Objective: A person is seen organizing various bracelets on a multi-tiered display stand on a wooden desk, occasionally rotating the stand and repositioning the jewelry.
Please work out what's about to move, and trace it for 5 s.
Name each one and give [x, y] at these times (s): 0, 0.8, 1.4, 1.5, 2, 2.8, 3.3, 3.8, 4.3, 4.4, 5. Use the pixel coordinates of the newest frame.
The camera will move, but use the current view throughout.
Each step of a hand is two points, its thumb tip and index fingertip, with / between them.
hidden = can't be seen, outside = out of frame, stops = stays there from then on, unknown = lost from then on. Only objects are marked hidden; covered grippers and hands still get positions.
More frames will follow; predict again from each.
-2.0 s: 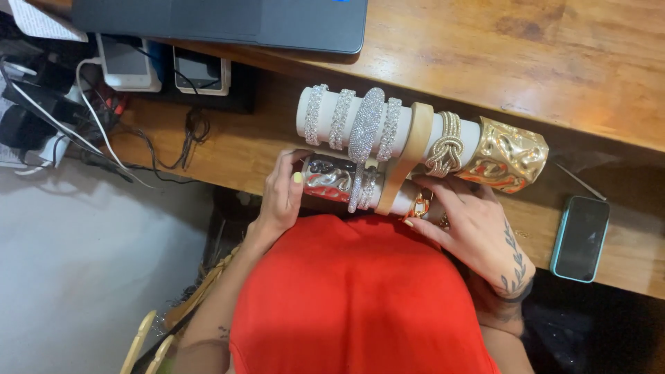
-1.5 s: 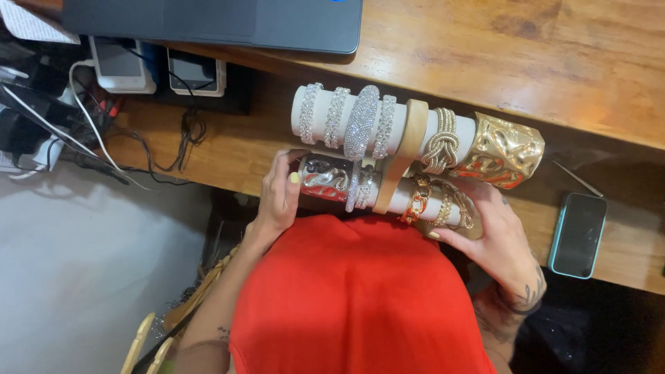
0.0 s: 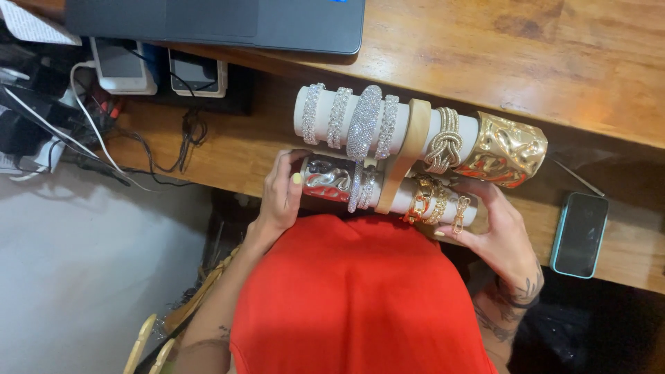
wide hammered silver cuff: [327, 178] [330, 194] stops
silver crystal bracelet: [337, 117] [337, 117] [337, 117] [337, 117] [337, 117] [337, 117] [335, 128] [331, 129] [332, 126] [332, 135] [332, 135]
left hand: [296, 174]/[308, 152] [296, 147]/[277, 76] [325, 136]/[316, 85] [325, 136]/[315, 85] [313, 128]/[321, 88] [343, 157]/[324, 88] [346, 125]/[355, 86] [338, 143]/[355, 85] [336, 149]/[356, 84] [339, 162]/[369, 81] [370, 159]/[376, 88]
right hand: [441, 233]/[461, 186] [480, 179]/[529, 122] [473, 184]/[517, 138] [473, 185]/[517, 140] [472, 186]/[515, 141] [471, 185]/[517, 141] stops

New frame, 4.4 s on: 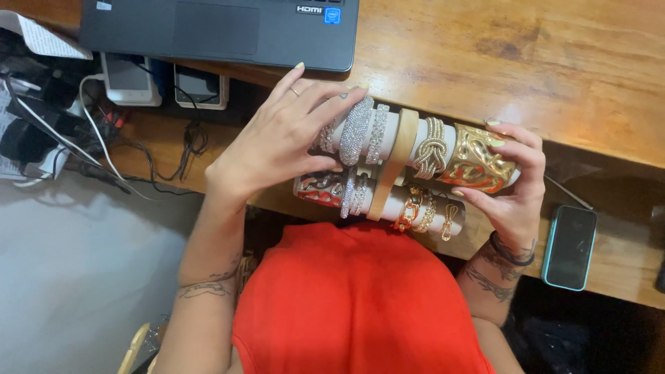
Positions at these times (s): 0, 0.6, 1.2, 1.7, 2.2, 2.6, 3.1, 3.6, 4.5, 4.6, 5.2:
thick domed rhinestone bangle: [355, 131] [356, 133] [355, 137] [357, 132] [359, 136] [358, 136] [357, 139] [358, 141] [359, 145] [357, 145] [351, 157]
silver crystal bracelet: [377, 135] [377, 135] [377, 135] [377, 135] [377, 135] [377, 135] [377, 135] [377, 135] [377, 135] [377, 135] [377, 151]
left hand: [334, 169]/[362, 93] [364, 166]/[368, 99] [356, 172]/[375, 109] [354, 160]/[368, 100] [368, 168]/[368, 104] [355, 165]/[367, 104] [350, 166]/[367, 108] [358, 171]/[365, 110] [353, 172]/[368, 116] [349, 172]/[366, 116] [368, 186]/[386, 117]

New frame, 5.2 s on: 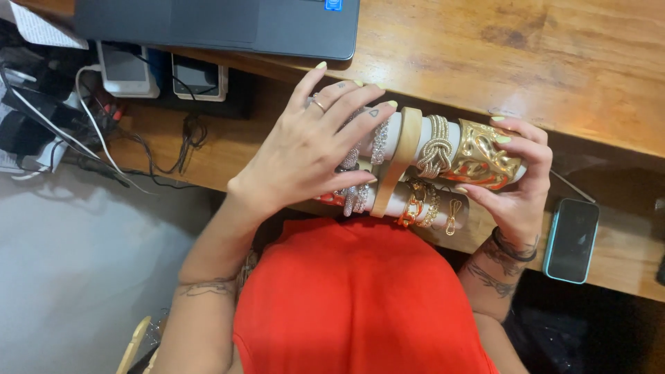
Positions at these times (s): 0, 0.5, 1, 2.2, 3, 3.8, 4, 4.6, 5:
wide hammered silver cuff: [329, 197] [329, 197] [329, 197] [329, 197] [322, 180] [325, 184] [325, 180] [326, 181] [322, 186]
wide hammered gold cuff: [486, 155] [484, 153] [484, 151] [482, 148] [479, 140] stops
thick domed rhinestone bangle: [352, 149] [351, 136] [347, 124] stops
silver crystal bracelet: [379, 142] [372, 136] [372, 125] stops
gold bow bracelet: [453, 217] [453, 217] [453, 217] [453, 217] [449, 203] [447, 204] stops
left hand: [369, 179]/[388, 107] [353, 188]/[383, 106] [305, 147]/[311, 95] [311, 154]/[305, 88] [318, 175]/[316, 175] [326, 189]/[321, 169] [316, 176]/[306, 151] [335, 188]/[337, 175] [329, 207]/[333, 168]
right hand: [463, 184]/[504, 145] [462, 185]/[501, 139] [491, 179]/[519, 134] [495, 188]/[528, 125] [445, 221]/[458, 192] [444, 223]/[458, 193] [439, 224]/[453, 193] [440, 224]/[448, 187] [445, 221]/[450, 183]

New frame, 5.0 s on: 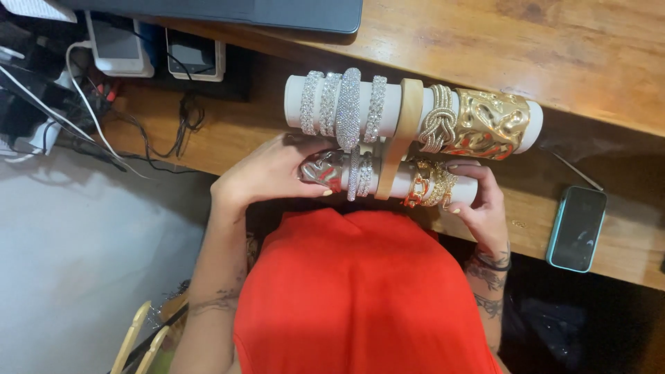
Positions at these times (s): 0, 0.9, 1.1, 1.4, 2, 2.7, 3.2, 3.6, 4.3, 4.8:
wide hammered silver cuff: [322, 171] hidden hidden hidden hidden [302, 157] [302, 157] [320, 171] stops
thin rhinestone bangle: [353, 176] [354, 178] [354, 178] [352, 182] [352, 182] [352, 186] [351, 189] [352, 177] stops
left hand: [330, 195]/[334, 154] [348, 193]/[364, 149] [350, 200]/[364, 149] [350, 196]/[363, 152] [357, 212]/[364, 154] [360, 191]/[370, 157] [354, 213]/[375, 152] [317, 198]/[320, 149] [320, 202]/[316, 163] [332, 175]/[323, 155]

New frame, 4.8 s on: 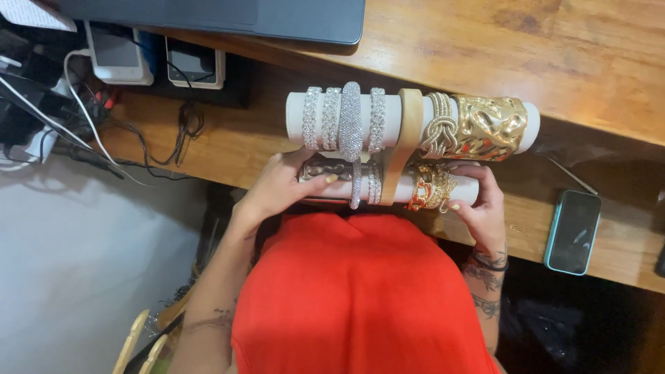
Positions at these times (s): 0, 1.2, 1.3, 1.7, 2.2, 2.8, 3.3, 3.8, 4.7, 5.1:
silver crystal bracelet: [311, 118] [311, 118] [311, 118] [311, 118] [311, 118] [311, 118] [294, 115] [311, 120] [303, 119] [304, 121]
left hand: [333, 181]/[324, 160] [317, 165]/[313, 132] [326, 201]/[318, 166] [326, 189]/[327, 174] [330, 204]/[337, 156] [295, 163]/[263, 88] [315, 145]/[306, 88] [344, 151]/[342, 83] [331, 147]/[325, 99] [332, 148]/[327, 90]

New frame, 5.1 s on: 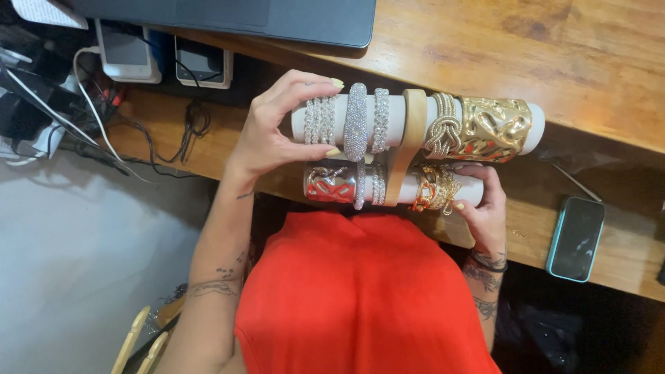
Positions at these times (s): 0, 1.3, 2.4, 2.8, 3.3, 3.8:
silver crystal bracelet: [313, 121] [307, 123] [310, 128] [310, 136] [306, 129] [306, 129]
left hand: [339, 148]/[336, 90] [338, 158]/[320, 81] [342, 152]/[338, 91] [346, 144]/[334, 110] [338, 155]/[336, 80] [333, 152]/[332, 88]

